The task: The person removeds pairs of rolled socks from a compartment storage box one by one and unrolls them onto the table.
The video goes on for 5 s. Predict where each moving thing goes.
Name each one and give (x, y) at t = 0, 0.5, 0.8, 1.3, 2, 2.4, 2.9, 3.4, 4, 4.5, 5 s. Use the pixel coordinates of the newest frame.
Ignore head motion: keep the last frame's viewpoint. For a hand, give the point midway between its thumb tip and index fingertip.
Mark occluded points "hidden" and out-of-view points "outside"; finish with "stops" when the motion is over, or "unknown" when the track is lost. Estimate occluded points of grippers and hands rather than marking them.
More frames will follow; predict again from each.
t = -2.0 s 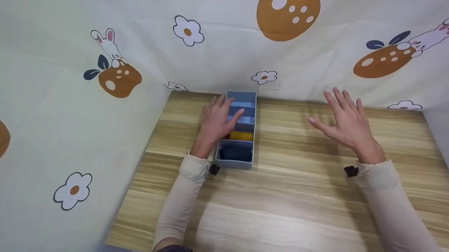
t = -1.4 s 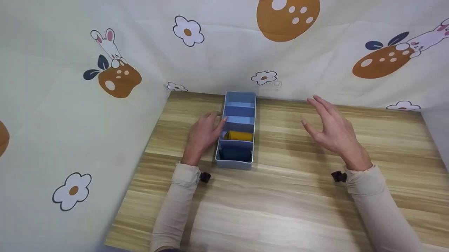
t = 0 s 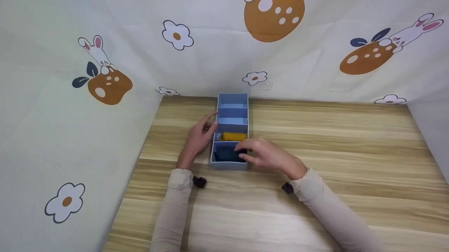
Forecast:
dark green sock with yellow marks: (228, 154) (227, 153) (227, 153) (226, 154) (229, 152) (238, 143) (260, 141) (275, 159) (279, 160) (280, 160) (283, 158)
left hand: (214, 119) (215, 119) (215, 118) (214, 118) (214, 119) (215, 118) (214, 118) (214, 118) (215, 119) (252, 137) (279, 158)
right hand: (234, 156) (232, 158) (233, 158) (233, 158) (232, 154) (242, 146) (264, 144) (279, 158) (281, 160) (282, 159) (285, 158)

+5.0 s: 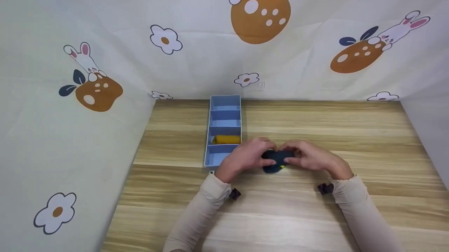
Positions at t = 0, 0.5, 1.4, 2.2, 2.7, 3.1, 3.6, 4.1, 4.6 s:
dark green sock with yellow marks: (277, 160) (278, 158) (279, 157) (279, 156) (279, 156) (279, 155) (279, 154) stops
left hand: (273, 159) (272, 159) (275, 148) (270, 144) (271, 143) (270, 142) (271, 139) (272, 136) (274, 137)
right hand: (279, 159) (281, 158) (281, 150) (282, 145) (280, 145) (281, 144) (284, 138) (286, 135) (285, 134)

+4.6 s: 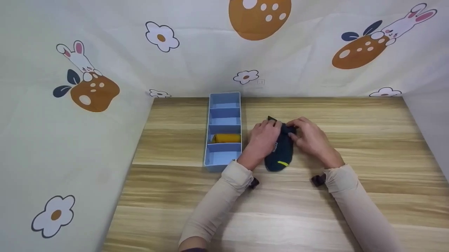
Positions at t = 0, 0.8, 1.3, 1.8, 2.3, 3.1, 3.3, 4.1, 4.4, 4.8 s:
dark green sock with yellow marks: (281, 149) (280, 147) (280, 146) (281, 144) (281, 143) (282, 140) stops
left hand: (275, 135) (275, 126) (276, 121) (276, 116) (277, 117) (274, 117) (274, 119) (266, 138) (264, 147) (266, 149)
right hand: (286, 132) (286, 129) (289, 126) (290, 126) (292, 120) (295, 120) (293, 122) (295, 119) (295, 124) (292, 127)

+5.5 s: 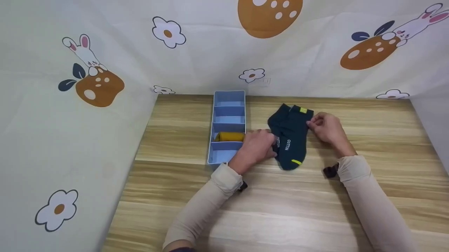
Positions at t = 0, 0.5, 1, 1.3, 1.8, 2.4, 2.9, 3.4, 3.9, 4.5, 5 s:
dark green sock with yellow marks: (294, 138) (295, 138) (296, 137) (296, 138) (299, 137) (311, 138) (313, 139) (311, 140) stops
left hand: (270, 152) (272, 150) (274, 150) (275, 150) (276, 149) (277, 149) (302, 170) (303, 174) (302, 175) (293, 161) (258, 137)
right hand: (307, 126) (304, 131) (310, 128) (304, 130) (307, 132) (317, 132) (308, 129) (301, 130) (301, 129) (302, 128) (295, 124)

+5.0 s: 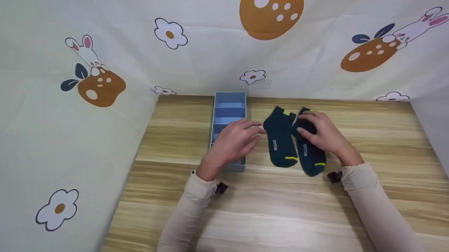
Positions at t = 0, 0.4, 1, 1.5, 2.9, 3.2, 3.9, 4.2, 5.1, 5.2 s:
left hand: (259, 138) (230, 130) (220, 129) (215, 130) stops
right hand: (295, 126) (281, 129) (260, 135) (248, 140) (230, 139) stops

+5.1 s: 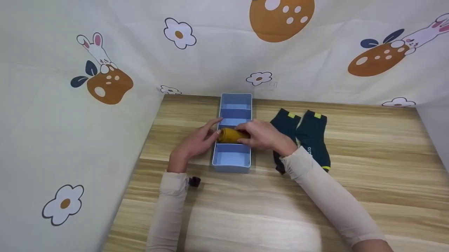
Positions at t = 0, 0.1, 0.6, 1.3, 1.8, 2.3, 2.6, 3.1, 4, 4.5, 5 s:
rolled mustard yellow socks: (232, 136) (233, 136) (235, 134) (251, 129) (277, 129) (300, 135) (313, 138) (333, 145) (345, 149) stops
left hand: (219, 127) (219, 127) (218, 126) (218, 127) (219, 127) (219, 127) (218, 127) (219, 127) (225, 121) (283, 133) (325, 146)
right hand: (233, 139) (233, 139) (236, 136) (252, 132) (278, 132) (302, 137) (314, 141) (334, 148) (348, 152) stops

